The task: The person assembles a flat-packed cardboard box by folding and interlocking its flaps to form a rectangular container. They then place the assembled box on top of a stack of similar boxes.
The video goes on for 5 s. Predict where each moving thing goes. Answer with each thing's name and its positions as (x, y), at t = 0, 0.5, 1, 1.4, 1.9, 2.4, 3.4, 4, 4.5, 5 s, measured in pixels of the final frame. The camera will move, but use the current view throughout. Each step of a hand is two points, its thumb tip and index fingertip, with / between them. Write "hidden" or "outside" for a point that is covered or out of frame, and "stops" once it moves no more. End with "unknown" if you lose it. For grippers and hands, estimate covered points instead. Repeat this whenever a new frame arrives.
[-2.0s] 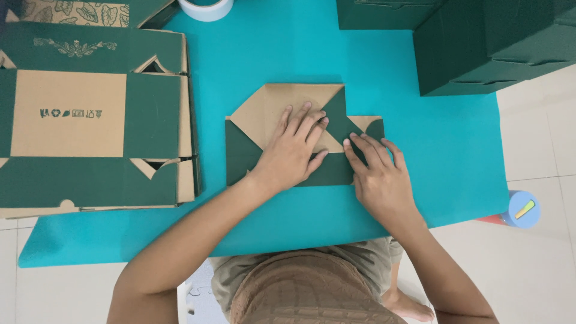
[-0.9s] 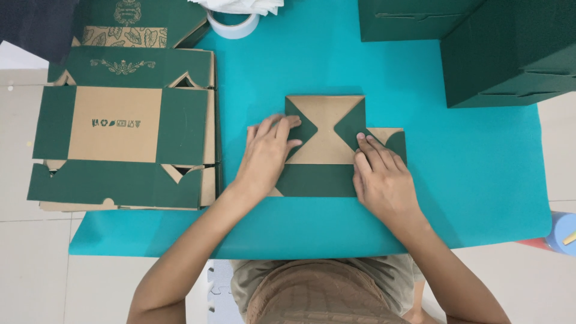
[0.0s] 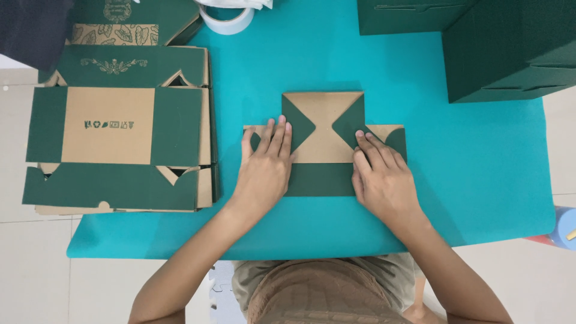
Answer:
green and brown cardboard box: (324, 149) (325, 150) (324, 150) (316, 146) (313, 143) (316, 139) (313, 139) (325, 138) stops
left hand: (293, 155)/(290, 128) (306, 184)/(291, 152) (284, 164)/(289, 136) (290, 107)/(313, 72) (316, 194)/(264, 134) (303, 184)/(254, 129) (354, 237)/(345, 174) (357, 227)/(349, 174) (356, 227)/(347, 175) (356, 223)/(345, 175)
right hand: (355, 163)/(357, 154) (357, 164)/(358, 154) (360, 172)/(372, 154) (322, 231)/(339, 189) (358, 173)/(361, 155) (364, 175)/(373, 152) (411, 180)/(422, 167) (373, 186)/(376, 182) (363, 170)/(380, 155) (373, 195)/(364, 175)

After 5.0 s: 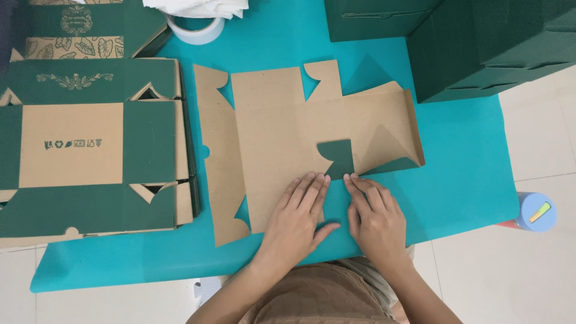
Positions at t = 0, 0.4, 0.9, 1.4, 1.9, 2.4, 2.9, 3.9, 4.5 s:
left hand: (341, 225)/(326, 179) (336, 229)/(319, 185) (300, 226)/(285, 186) (294, 228)/(279, 187) (271, 230)/(254, 188) (258, 175)/(232, 153) (311, 216)/(299, 178) (295, 219)/(271, 180) (234, 235)/(228, 197)
right hand: (355, 196)/(345, 178) (343, 199)/(333, 179) (342, 199)/(326, 180) (339, 202)/(322, 183) (346, 214)/(326, 204) (327, 209)/(319, 183) (336, 200)/(313, 180) (334, 201)/(313, 179) (315, 207)/(306, 182)

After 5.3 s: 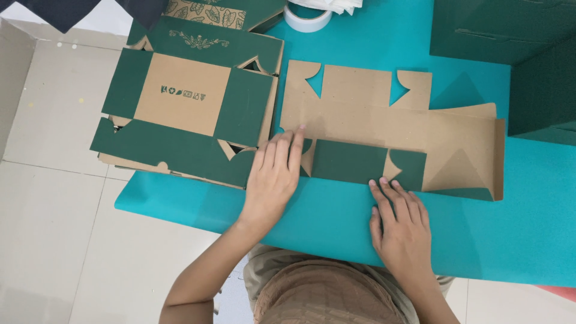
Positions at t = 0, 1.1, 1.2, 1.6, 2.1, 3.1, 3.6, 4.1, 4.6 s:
green and brown cardboard box: (387, 140) (386, 138) (385, 138) (386, 137) (394, 136) (403, 145) (398, 148) (403, 151) (381, 150)
left hand: (289, 149)/(299, 128) (324, 201)/(296, 168) (318, 194)/(296, 167) (316, 187)/(285, 171) (301, 166)/(271, 138) (310, 94)/(330, 72) (336, 149)/(373, 125) (391, 265)/(408, 247) (287, 215)/(311, 214)
right hand: (376, 208)/(372, 185) (375, 208)/(370, 184) (375, 208)/(370, 184) (374, 207)/(370, 183) (379, 211)/(375, 191) (399, 244)/(405, 235) (351, 253)/(359, 228) (456, 89)/(451, 66) (452, 74)/(454, 52)

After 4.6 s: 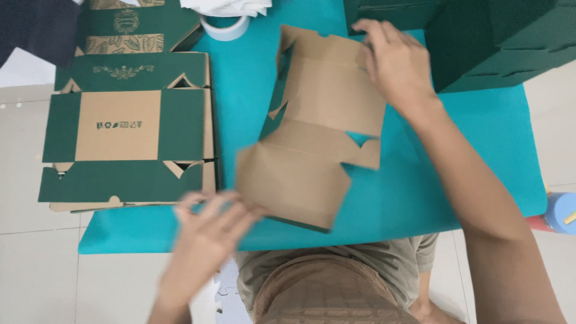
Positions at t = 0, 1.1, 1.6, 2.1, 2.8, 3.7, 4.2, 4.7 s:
green and brown cardboard box: (315, 133) (297, 133) (294, 133) (292, 132) (290, 133) (292, 131) (285, 143) (285, 144)
left hand: (240, 216)/(261, 209) (358, 222)/(353, 169) (348, 204)/(331, 160) (348, 203)/(331, 159) (345, 198)/(330, 161) (348, 205)/(331, 162) (334, 213)/(321, 174) (331, 217)/(320, 174)
right hand: (364, 49)/(358, 28) (389, 194)/(388, 152) (398, 140)/(412, 112) (397, 153)/(391, 147) (376, 168)/(374, 151) (385, 163)/(385, 150) (373, 197)/(374, 178) (366, 220)/(372, 188)

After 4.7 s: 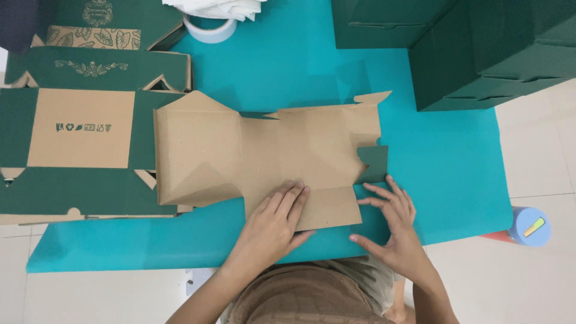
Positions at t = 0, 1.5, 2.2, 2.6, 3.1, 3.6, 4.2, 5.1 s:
left hand: (317, 232)/(307, 188) (337, 219)/(329, 180) (322, 222)/(304, 181) (278, 239)/(271, 194) (261, 186)/(266, 167) (299, 226)/(277, 189) (295, 218)/(256, 189) (314, 185)/(316, 179)
right hand: (352, 236)/(358, 204) (353, 200)/(348, 182) (351, 200)/(348, 183) (350, 202)/(348, 184) (350, 201)/(347, 183) (351, 200)/(348, 183) (351, 200)/(348, 183) (392, 182)/(389, 177)

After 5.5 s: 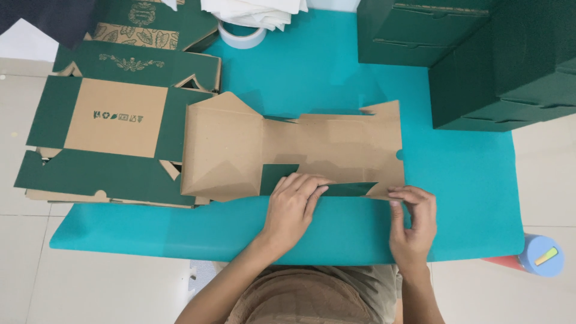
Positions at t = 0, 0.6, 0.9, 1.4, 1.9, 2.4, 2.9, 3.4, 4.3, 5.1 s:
green and brown cardboard box: (294, 155) (292, 154) (292, 155) (293, 154) (291, 155) (291, 152) (291, 153) (285, 154) (288, 162) (323, 150)
left hand: (324, 188)/(329, 183) (327, 190)/(325, 196) (326, 193)/(325, 196) (326, 192)/(325, 196) (329, 190)/(328, 196) (280, 185)/(262, 167) (271, 208)/(267, 205) (307, 203)/(302, 200) (312, 208)/(333, 196) (290, 192)/(292, 180)
right hand: (396, 199)/(392, 194) (377, 193)/(371, 190) (374, 193)/(364, 191) (371, 194)/(371, 192) (358, 200)/(356, 202) (358, 197)/(356, 190) (364, 200)/(363, 196) (350, 205)/(349, 203) (346, 210)/(344, 205) (340, 256)/(340, 233)

